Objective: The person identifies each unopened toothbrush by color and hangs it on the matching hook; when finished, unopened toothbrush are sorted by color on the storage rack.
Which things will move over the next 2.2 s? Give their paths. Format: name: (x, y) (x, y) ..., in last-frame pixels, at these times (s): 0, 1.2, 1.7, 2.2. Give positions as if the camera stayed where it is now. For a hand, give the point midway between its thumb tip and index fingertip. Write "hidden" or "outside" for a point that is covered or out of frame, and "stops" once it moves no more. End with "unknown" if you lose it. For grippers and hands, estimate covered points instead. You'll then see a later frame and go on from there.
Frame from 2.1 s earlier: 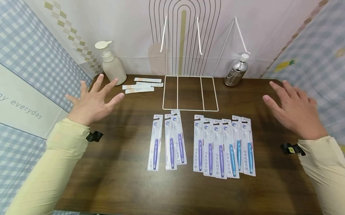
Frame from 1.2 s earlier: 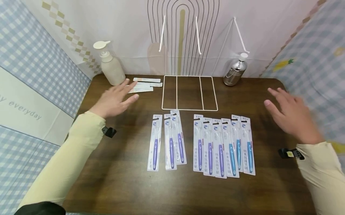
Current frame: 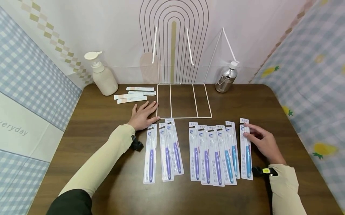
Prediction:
blue packaged toothbrush: (246, 149) (225, 85) (217, 62) (218, 56)
right hand: (244, 129) (231, 69) (221, 47) (221, 43)

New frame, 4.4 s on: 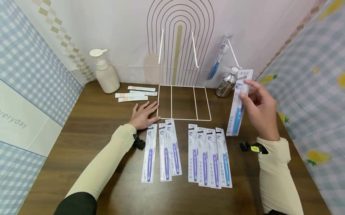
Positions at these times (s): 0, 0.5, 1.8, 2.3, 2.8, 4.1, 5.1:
blue packaged toothbrush: (239, 103) (228, 90) (219, 60) stops
blue packaged toothbrush: (224, 158) (224, 158) (224, 158) (224, 158) (224, 158) (233, 89) (235, 90)
right hand: (244, 89) (234, 74) (231, 62) (228, 122) (223, 138) (239, 74) (241, 77)

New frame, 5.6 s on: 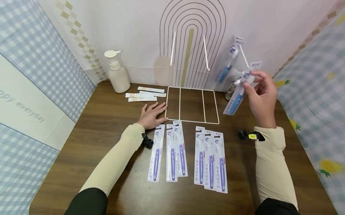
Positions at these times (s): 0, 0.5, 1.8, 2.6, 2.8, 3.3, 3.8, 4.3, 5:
blue packaged toothbrush: (241, 90) (234, 84) (234, 64) stops
purple packaged toothbrush: (221, 162) (221, 162) (221, 162) (226, 156) (229, 149) (247, 105) (241, 96) (225, 98) (204, 92)
right hand: (249, 78) (240, 69) (218, 127) (225, 137) (229, 130) (251, 92) (247, 81) (230, 83) (206, 78)

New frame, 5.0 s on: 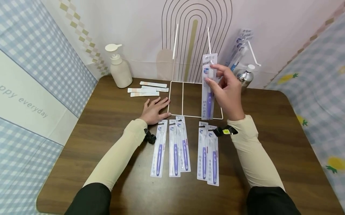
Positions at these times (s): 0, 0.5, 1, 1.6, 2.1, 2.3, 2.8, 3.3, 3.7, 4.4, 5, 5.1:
purple packaged toothbrush: (209, 87) (205, 61) (207, 49) (207, 49) (207, 49) (207, 49) (207, 49) (207, 49) (207, 49) hidden hidden hidden
purple packaged toothbrush: (213, 156) (213, 156) (213, 156) (213, 156) (216, 155) (222, 147) (221, 107) (212, 91) (205, 76) (204, 58) (208, 50) (208, 50)
right hand: (210, 72) (206, 49) (212, 61) (220, 126) (217, 135) (222, 128) (220, 92) (210, 74) (207, 61) (205, 44) (213, 80) (213, 92)

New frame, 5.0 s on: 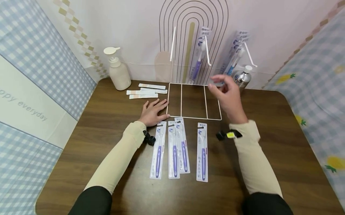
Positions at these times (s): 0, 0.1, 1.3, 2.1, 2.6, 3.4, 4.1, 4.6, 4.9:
purple packaged toothbrush: (202, 152) (202, 152) (204, 149) (209, 93) (203, 78) (201, 54) stops
right hand: (211, 81) (211, 93) (204, 130) (212, 76) (206, 64) (205, 58) (185, 116) (182, 128) (183, 125)

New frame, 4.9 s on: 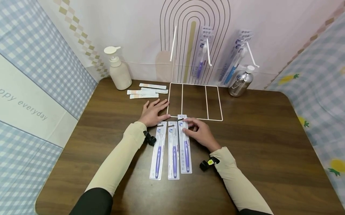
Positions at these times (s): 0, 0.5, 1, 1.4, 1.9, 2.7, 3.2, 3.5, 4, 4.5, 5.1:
purple packaged toothbrush: (185, 144) (191, 120) (203, 92) (202, 77) (202, 67) (199, 62) stops
purple packaged toothbrush: (173, 150) (173, 150) (173, 150) (173, 150) (173, 150) (173, 150) (173, 150) (174, 151) (183, 137) (203, 100) (203, 82)
right hand: (184, 125) (195, 107) (209, 77) (207, 67) (206, 57) (187, 101) (175, 128) (174, 133) (182, 119) (206, 86) (206, 70)

